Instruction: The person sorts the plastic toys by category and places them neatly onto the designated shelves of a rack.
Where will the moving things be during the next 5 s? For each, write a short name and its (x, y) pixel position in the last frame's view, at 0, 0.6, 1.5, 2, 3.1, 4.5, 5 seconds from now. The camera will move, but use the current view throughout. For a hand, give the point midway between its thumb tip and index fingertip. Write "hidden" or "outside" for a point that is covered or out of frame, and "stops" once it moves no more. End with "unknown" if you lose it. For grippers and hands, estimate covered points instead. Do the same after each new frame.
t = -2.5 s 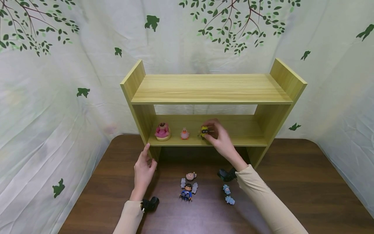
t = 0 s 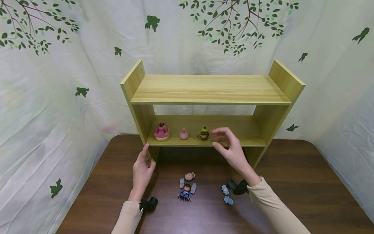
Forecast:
dark-haired toy figure in blue: (186, 192) (186, 192) (186, 192) (186, 192) (186, 192) (190, 191) (195, 186)
right hand: (207, 138) (204, 154) (190, 179) (186, 186) (180, 190) (183, 190) (189, 184)

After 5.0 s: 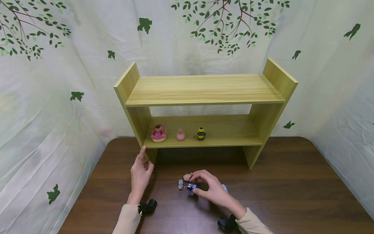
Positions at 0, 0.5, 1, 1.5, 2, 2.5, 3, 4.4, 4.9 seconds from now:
dark-haired toy figure in blue: (192, 187) (197, 180) (202, 175) (206, 171) (211, 165) (216, 158) (219, 152) (222, 138) (223, 136)
right hand: (186, 185) (193, 178) (197, 174) (202, 170) (207, 166) (213, 159) (216, 154) (218, 140) (220, 136)

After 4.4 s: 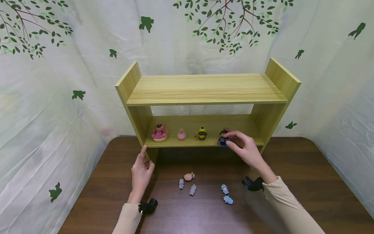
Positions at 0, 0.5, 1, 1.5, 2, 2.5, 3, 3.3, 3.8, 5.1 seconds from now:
right hand: (220, 140) (221, 135) (220, 134) (219, 134) (219, 133) (220, 133) (224, 134) (227, 136) (230, 141) (224, 161)

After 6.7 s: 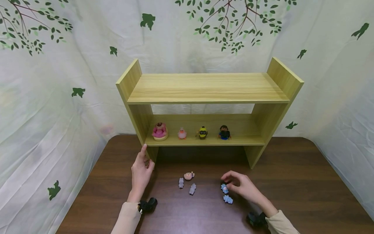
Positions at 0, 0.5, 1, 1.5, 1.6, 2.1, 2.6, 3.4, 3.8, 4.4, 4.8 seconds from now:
small light blue toy figure: (224, 189) (224, 189) (225, 188) (225, 187) (226, 185) (228, 178) (231, 172) (236, 163) (241, 157) (243, 151) (245, 147)
right hand: (218, 182) (218, 188) (217, 188) (217, 186) (218, 185) (220, 176) (223, 170) (230, 162) (234, 156) (237, 150) (238, 145)

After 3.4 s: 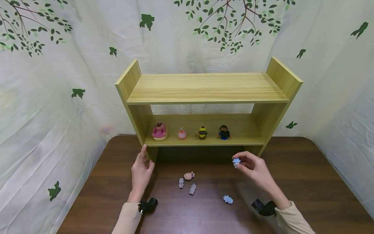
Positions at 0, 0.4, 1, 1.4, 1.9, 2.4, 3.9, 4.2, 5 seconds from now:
small light blue toy figure: (236, 162) (240, 157) (243, 151) (245, 146) (247, 141) (247, 137) (245, 134) stops
right hand: (229, 162) (233, 156) (237, 150) (238, 145) (240, 140) (240, 136) (239, 133) (241, 133) (241, 136)

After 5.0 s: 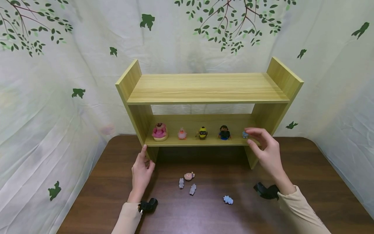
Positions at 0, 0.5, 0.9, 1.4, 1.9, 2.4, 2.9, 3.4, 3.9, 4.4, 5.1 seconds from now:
right hand: (242, 136) (231, 147) (221, 157) (210, 169) (201, 180) (193, 189) (188, 192) (186, 192) (187, 194) (186, 193) (184, 191)

